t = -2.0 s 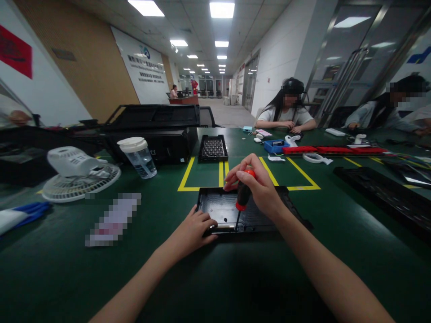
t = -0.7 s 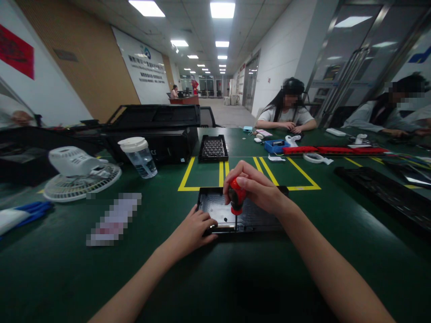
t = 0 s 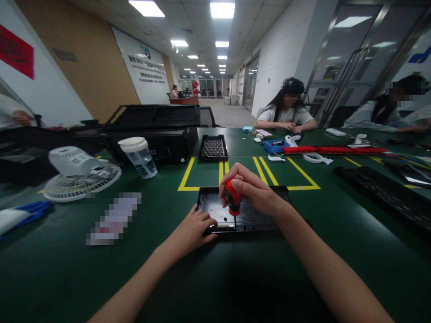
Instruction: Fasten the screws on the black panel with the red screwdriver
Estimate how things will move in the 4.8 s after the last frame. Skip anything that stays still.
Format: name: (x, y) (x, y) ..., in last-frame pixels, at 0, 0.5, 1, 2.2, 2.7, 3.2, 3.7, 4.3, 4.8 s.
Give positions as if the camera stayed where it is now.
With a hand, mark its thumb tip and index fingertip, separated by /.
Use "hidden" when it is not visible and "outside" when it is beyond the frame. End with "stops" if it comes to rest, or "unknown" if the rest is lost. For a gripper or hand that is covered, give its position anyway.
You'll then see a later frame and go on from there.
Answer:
red and black screwdriver: (234, 199) (233, 199) (233, 199) (234, 201) (236, 201) (237, 200) (239, 201) (240, 201) (244, 198)
right hand: (233, 183)/(228, 183) (233, 183)/(228, 183) (232, 183)/(227, 184) (233, 187)/(233, 186) (233, 188)/(239, 188) (233, 187)/(241, 189) (233, 186)/(242, 189) (230, 185)/(241, 188) (237, 177)/(244, 181)

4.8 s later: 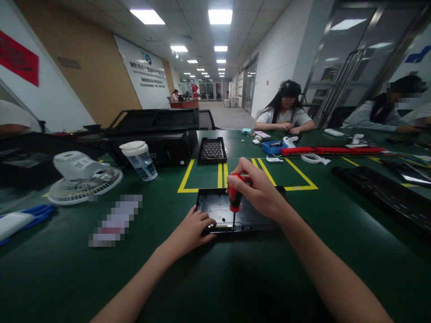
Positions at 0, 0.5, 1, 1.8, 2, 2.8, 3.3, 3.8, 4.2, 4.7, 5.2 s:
red and black screwdriver: (235, 197) (238, 191) (252, 181) (264, 176) (266, 177) (265, 187) (263, 189) (255, 203) (257, 199) (249, 190) (219, 190)
small black screw: (224, 221) (224, 221) (224, 221) (218, 210) (219, 214) (221, 222) (221, 222) (224, 226) (211, 225) (208, 221) (201, 227)
left hand: (214, 236)/(217, 225) (222, 221)/(223, 217) (221, 221)/(227, 216) (215, 213)/(222, 208) (217, 217)/(219, 211) (217, 223)/(221, 220) (217, 223)/(221, 221) (220, 225)/(226, 229) (217, 221)/(222, 215) (198, 211)/(194, 202) (195, 211)/(196, 201)
right hand: (229, 177)/(235, 181) (241, 160)/(242, 167) (263, 151)/(259, 159) (273, 148)/(279, 153) (280, 145)/(286, 154) (291, 148)/(290, 166) (290, 148)/(289, 168) (284, 179)/(284, 198) (285, 171)/(285, 190) (279, 165)/(271, 171) (225, 176)/(232, 170)

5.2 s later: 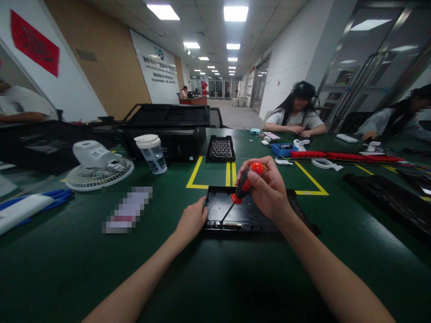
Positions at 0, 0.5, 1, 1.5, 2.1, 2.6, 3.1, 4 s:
red and black screwdriver: (242, 188) (235, 190) (233, 190) (233, 192) (232, 194) (230, 196) (227, 198) (223, 199)
right hand: (250, 175)/(256, 169) (240, 178)/(245, 171) (237, 179)/(242, 172) (237, 180)/(243, 172) (235, 183)/(240, 175) (232, 189)/(236, 178) (234, 193)/(222, 172) (224, 201)/(217, 169)

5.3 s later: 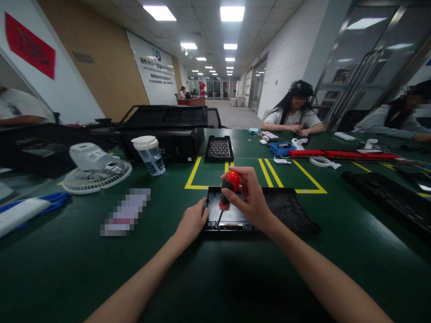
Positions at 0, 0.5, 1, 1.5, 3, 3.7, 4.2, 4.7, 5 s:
red and black screwdriver: (227, 194) (230, 195) (232, 195) (228, 194) (228, 197) (229, 200) (228, 203) (225, 193) (223, 191)
right hand: (224, 193)/(230, 172) (226, 194)/(237, 176) (225, 192)/(238, 175) (237, 185)/(234, 173) (224, 196)/(237, 183) (223, 198)/(238, 186) (221, 205)/(236, 189) (219, 181)/(219, 177) (220, 181)/(214, 171)

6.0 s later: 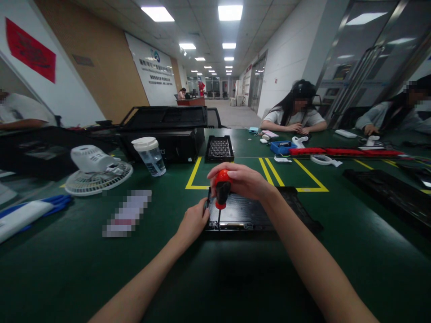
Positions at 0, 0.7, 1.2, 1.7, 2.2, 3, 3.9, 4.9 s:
right hand: (229, 174)/(211, 176) (225, 183)/(210, 183) (225, 184)/(215, 180) (223, 189)/(220, 182) (219, 192)/(222, 184) (213, 184)/(225, 181) (217, 179)/(214, 179) (223, 172)/(218, 179)

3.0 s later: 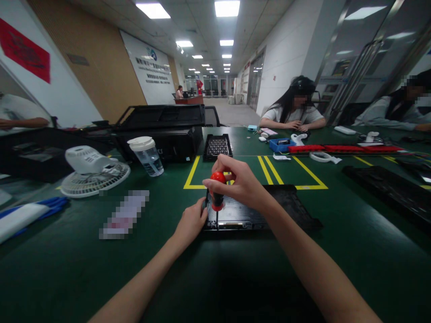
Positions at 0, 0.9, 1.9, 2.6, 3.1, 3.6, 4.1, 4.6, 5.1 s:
right hand: (207, 184)/(221, 180) (211, 179)/(208, 179) (218, 171)/(212, 178) (218, 174)/(219, 175) (216, 179)/(219, 179) (215, 184)/(221, 180) (212, 187)/(210, 185) (208, 190)/(216, 189) (201, 190)/(219, 189)

